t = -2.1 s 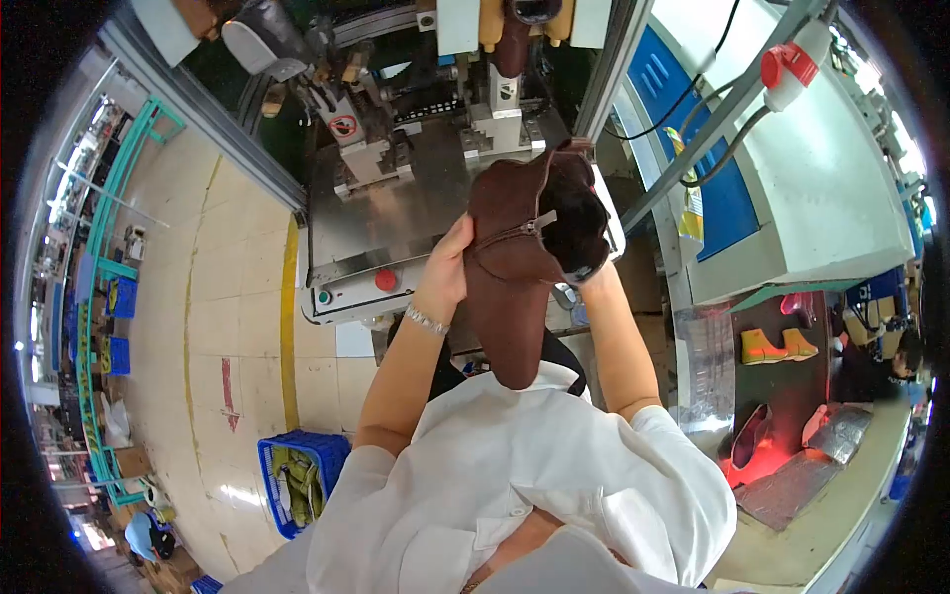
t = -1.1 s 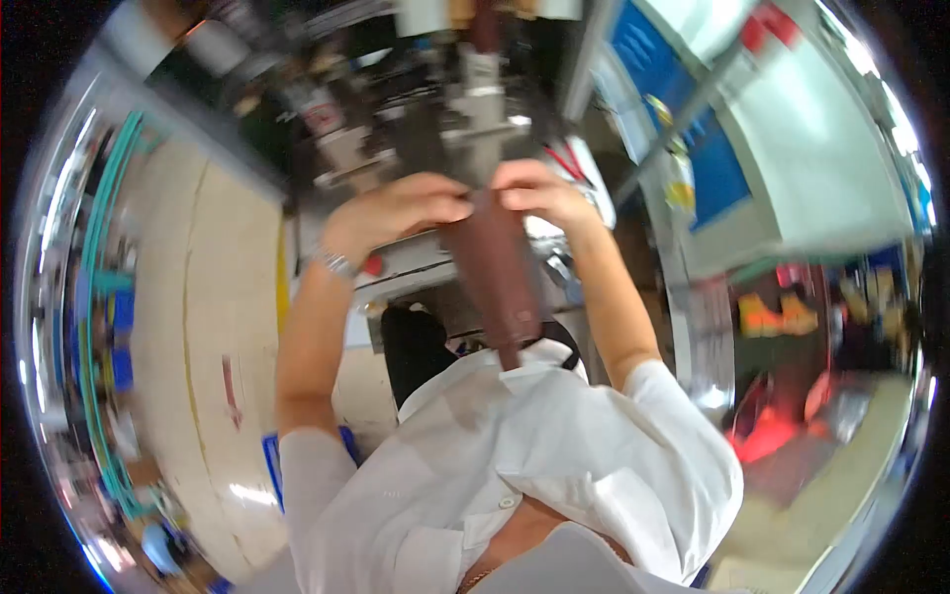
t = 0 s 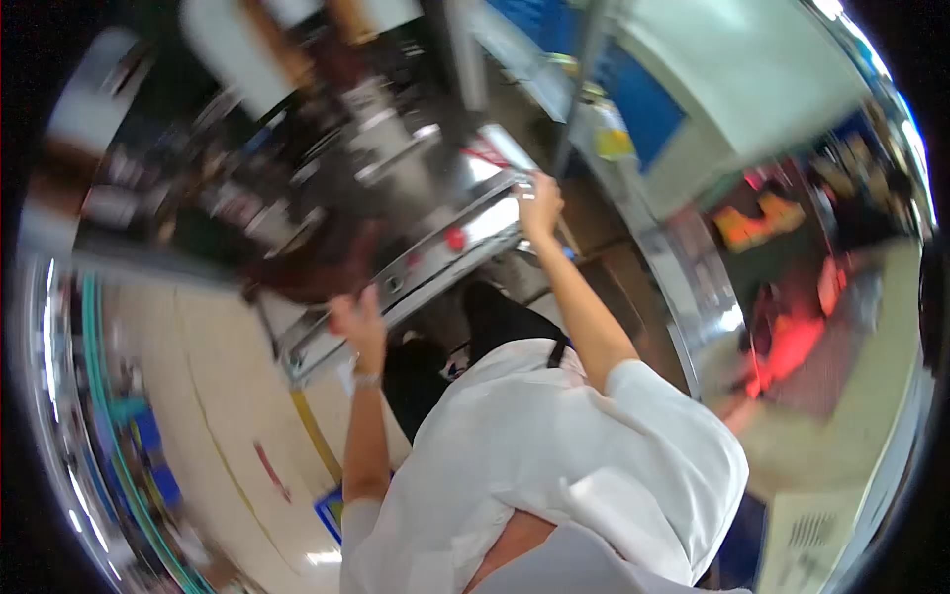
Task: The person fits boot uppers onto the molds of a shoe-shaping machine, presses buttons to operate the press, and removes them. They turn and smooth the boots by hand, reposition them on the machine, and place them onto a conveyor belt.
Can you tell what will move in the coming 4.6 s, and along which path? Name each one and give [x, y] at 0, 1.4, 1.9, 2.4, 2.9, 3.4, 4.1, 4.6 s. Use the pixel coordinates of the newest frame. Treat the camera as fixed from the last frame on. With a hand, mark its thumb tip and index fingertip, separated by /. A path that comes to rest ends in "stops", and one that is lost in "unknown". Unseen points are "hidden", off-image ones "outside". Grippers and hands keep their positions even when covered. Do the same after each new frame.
brown zippered boot upper: [338, 52] [338, 52] [338, 52] [338, 52] [338, 52] [400, 82] [529, 242] [702, 250]
left hand: [368, 291]/[351, 294] [368, 301]/[348, 295] [367, 302]/[341, 301] [336, 314]/[307, 312] [333, 284]/[311, 275] [457, 243]/[308, 212] [507, 244]/[510, 215] [509, 283]/[506, 269]
right hand: [517, 185]/[532, 171] [516, 182]/[530, 172] [523, 181]/[536, 172] [505, 62]/[504, 50] [337, 19]/outside [315, 181]/[270, 163] [587, 271]/[579, 237] [738, 236]/[743, 234]

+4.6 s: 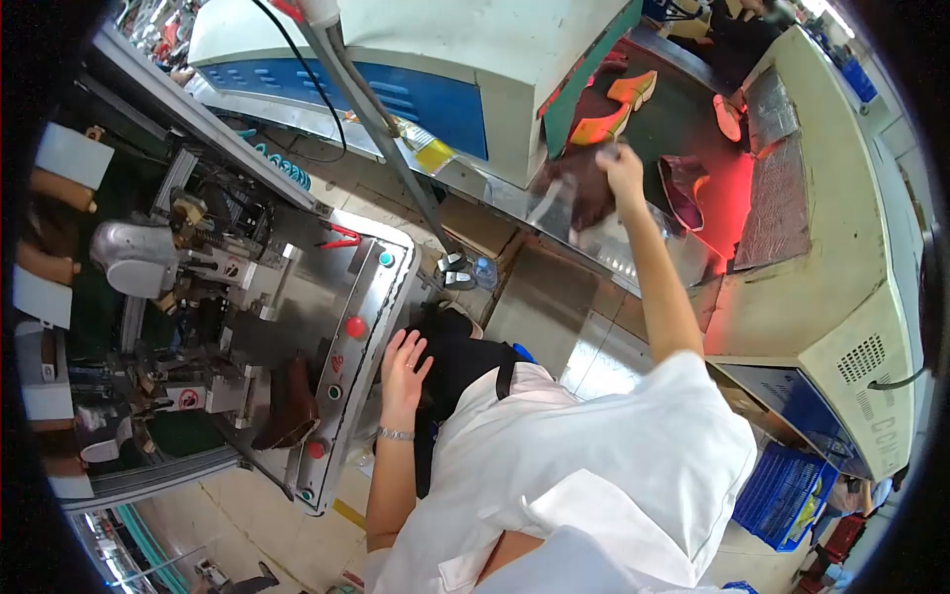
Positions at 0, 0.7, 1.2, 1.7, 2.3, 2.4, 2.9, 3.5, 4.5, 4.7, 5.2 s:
brown zippered boot upper: [289, 404] [289, 404] [289, 404] [289, 404] [273, 380] [277, 353] [174, 244] [142, 231] [169, 233] [164, 231] [151, 251]
brown zippered boot upper: [576, 190] [578, 124] [592, 106] [592, 106] [592, 106] [592, 106] [592, 106] hidden hidden hidden hidden
left hand: [406, 343]/[403, 330] [386, 377]/[381, 368] [357, 394]/[354, 388] [283, 437]/[281, 448] [195, 419]/[206, 408] [173, 406]/[189, 387] [107, 323]/[112, 314] [146, 325]/[106, 313] [211, 303]/[172, 277] [209, 305]/[170, 280] [198, 326]/[214, 339]
right hand: [596, 155]/[603, 149] [569, 135]/[573, 140] [579, 133]/[582, 125] [477, 267]/[473, 254] [242, 332]/[233, 337] [218, 340]/[210, 344] [132, 207]/[130, 206] [218, 266]/[210, 286] [213, 271]/[208, 284] [212, 272]/[207, 283] [385, 248]/[388, 214]

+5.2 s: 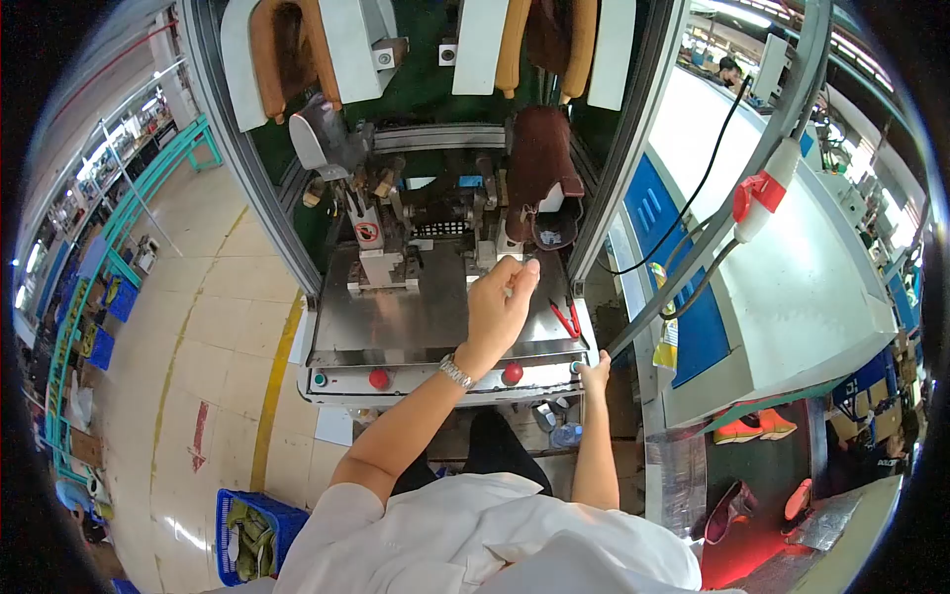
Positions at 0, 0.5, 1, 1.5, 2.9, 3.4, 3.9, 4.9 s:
brown zippered boot upper: [542, 175] [528, 143] [534, 123] [534, 138] [527, 156] stops
brown boot upper with elastic panel: [730, 511] [730, 511] [730, 511] [730, 511] [677, 408] [518, 356] [456, 432] [385, 465]
left hand: [536, 269]/[523, 284] [533, 213]/[521, 243] [532, 177]/[534, 205] [529, 177]/[535, 207] [605, 406]/[628, 432] [466, 304]/[496, 304] [448, 407]/[449, 405] [339, 456]/[341, 456]
right hand: [581, 360]/[605, 346] [595, 358]/[612, 357] [599, 355]/[607, 356] [597, 356]/[607, 356] [739, 429]/[734, 406] [635, 374]/[623, 358] [471, 388]/[450, 369] [405, 438]/[425, 403]

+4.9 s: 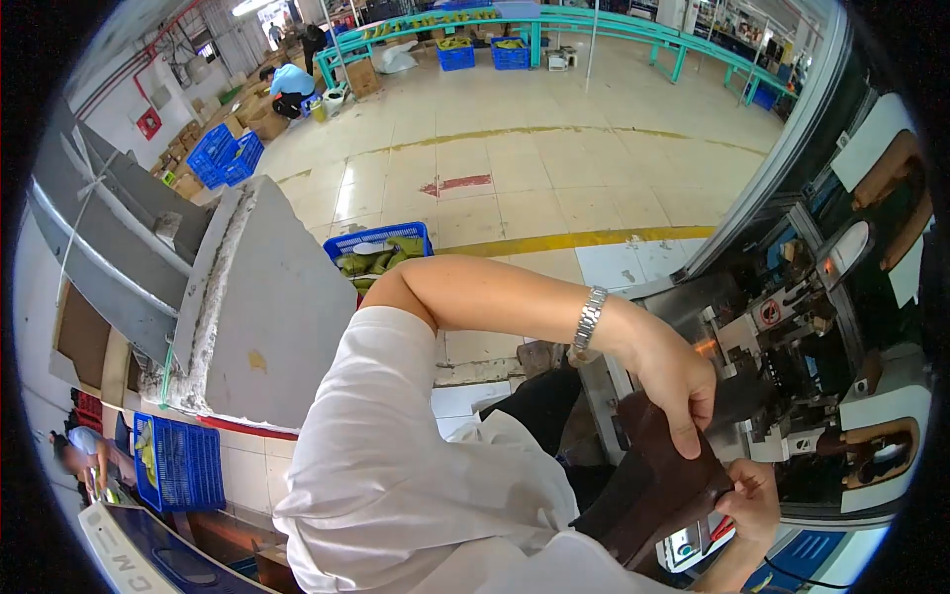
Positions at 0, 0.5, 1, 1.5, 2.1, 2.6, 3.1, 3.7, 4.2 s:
brown boot upper with elastic panel: [658, 483] [728, 460] [739, 490] [738, 487] [702, 417] [711, 419] [700, 412] stops
left hand: [689, 462]/[668, 449] [739, 393]/[760, 393] [760, 434]/[772, 445] [759, 413]/[768, 437] [715, 394]/[726, 391] [722, 387]/[728, 396] [699, 382]/[706, 387] [660, 378]/[664, 367] [656, 383]/[655, 380]
right hand: [712, 506]/[728, 498] [774, 451]/[775, 431] [775, 473]/[780, 455] [765, 466]/[771, 450] [709, 568]/[710, 575] [691, 568]/[689, 570] stops

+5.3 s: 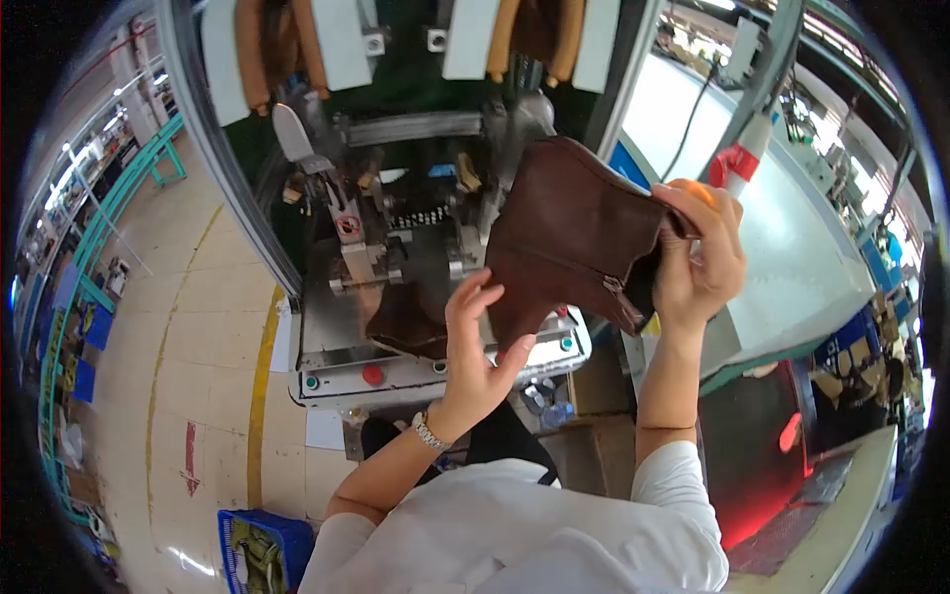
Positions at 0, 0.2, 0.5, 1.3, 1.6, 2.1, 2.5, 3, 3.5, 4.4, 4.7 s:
brown zippered boot upper: [572, 238] [600, 317] [583, 328] [621, 473] [723, 426] [764, 387] stops
brown boot upper with elastic panel: [407, 321] [407, 321] [407, 321] [407, 321] [407, 321] [407, 321] [417, 325] [454, 300] [530, 176] [511, 174] [511, 174]
left hand: [521, 332]/[497, 291] [538, 353]/[498, 293] [586, 351]/[591, 333] [625, 429]/[628, 433] [577, 404]/[582, 402] [496, 373]/[491, 361] [406, 331]/[413, 334] [421, 296]/[429, 286] [490, 138]/[497, 128] [621, 378]/[635, 364] [577, 368]/[595, 358]
right hand: [665, 211]/[664, 192] [702, 251]/[699, 230] [696, 281]/[696, 265] [694, 474]/[693, 464] [769, 432]/[771, 429] [661, 433]/[659, 439] [593, 384]/[588, 394] [548, 331]/[529, 331] [598, 133]/[585, 129] [531, 544]/[527, 542] [546, 546]/[540, 550]

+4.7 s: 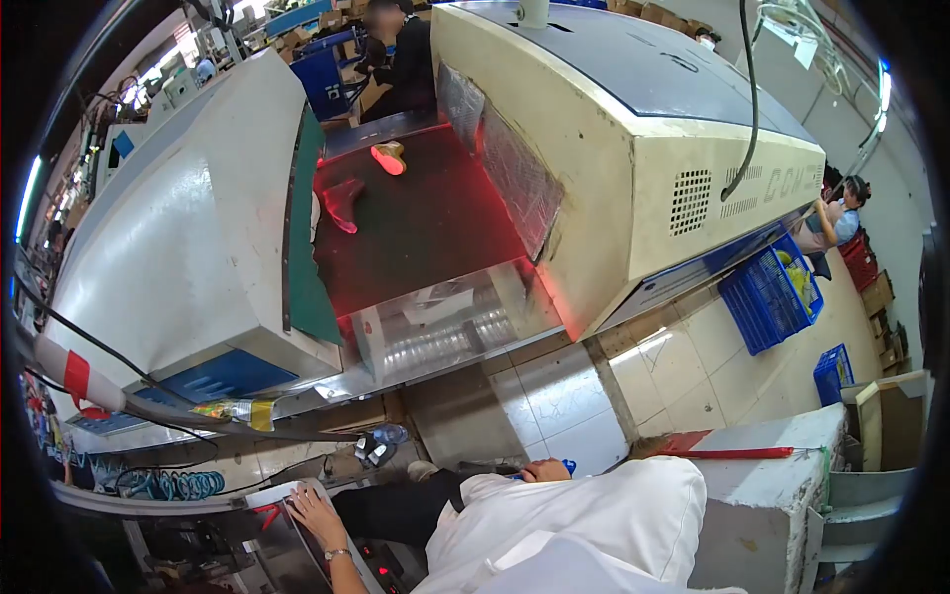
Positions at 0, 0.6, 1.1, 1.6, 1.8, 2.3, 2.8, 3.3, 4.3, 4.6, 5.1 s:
brown boot upper with elastic panel: outside outside outside outside outside outside outside outside outside outside [166, 588]
left hand: [321, 501]/[306, 486] [328, 496]/[306, 483] [327, 495]/[307, 482] [329, 494]/[312, 482] [330, 494]/[312, 482] [330, 495]/[311, 484] [326, 491]/[307, 481] outside outside stops
right hand: [521, 474]/[528, 473] [524, 472]/[530, 469] [524, 475]/[530, 471] [525, 476]/[529, 473] [526, 474]/[531, 471] [526, 473]/[532, 471] [511, 446]/[515, 441] [226, 588]/[224, 591] [204, 589]/outside [206, 586]/outside [213, 578]/[219, 585]

